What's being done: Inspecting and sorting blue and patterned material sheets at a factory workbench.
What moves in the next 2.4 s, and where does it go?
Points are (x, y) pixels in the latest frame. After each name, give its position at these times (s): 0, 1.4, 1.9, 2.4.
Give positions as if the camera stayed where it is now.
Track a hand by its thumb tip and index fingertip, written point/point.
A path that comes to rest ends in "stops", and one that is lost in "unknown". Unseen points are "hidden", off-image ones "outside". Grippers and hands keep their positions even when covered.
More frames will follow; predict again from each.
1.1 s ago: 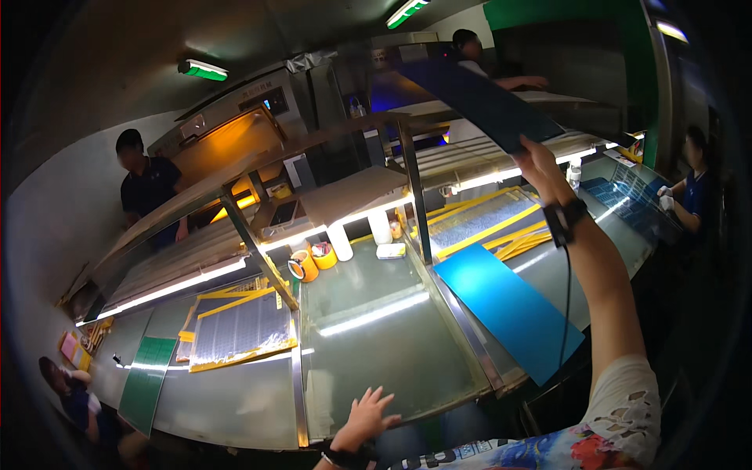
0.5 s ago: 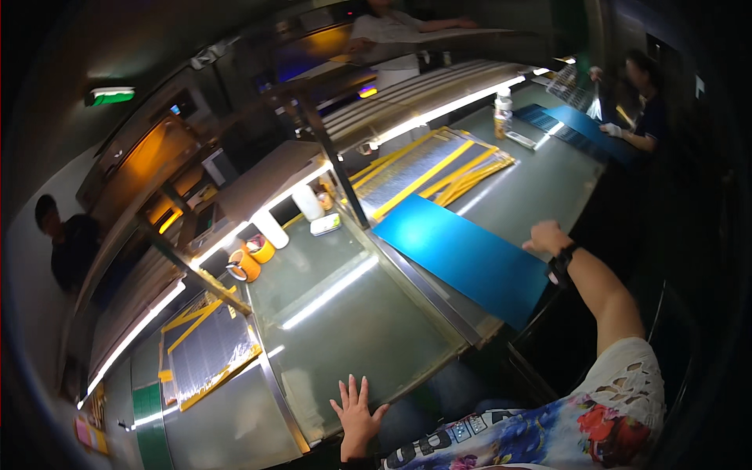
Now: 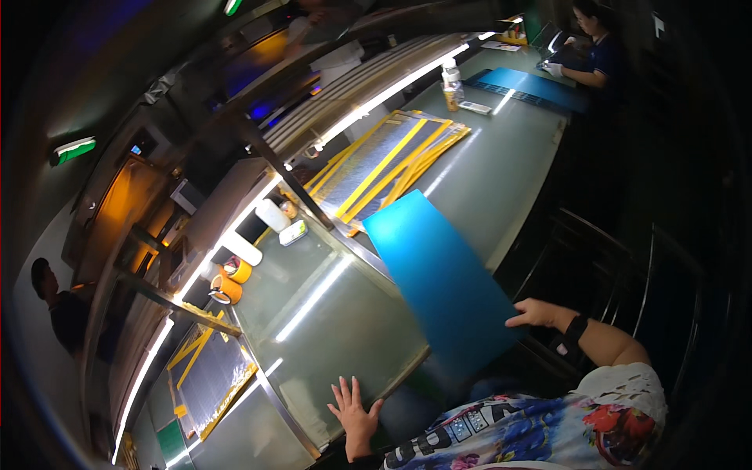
bright blue sheet: (444, 280) (606, 271) (602, 276) (599, 272)
left hand: (385, 403)/(355, 378) (346, 408)/(325, 381) unknown
right hand: (505, 320)/(506, 318) (579, 323)/(584, 327) stops

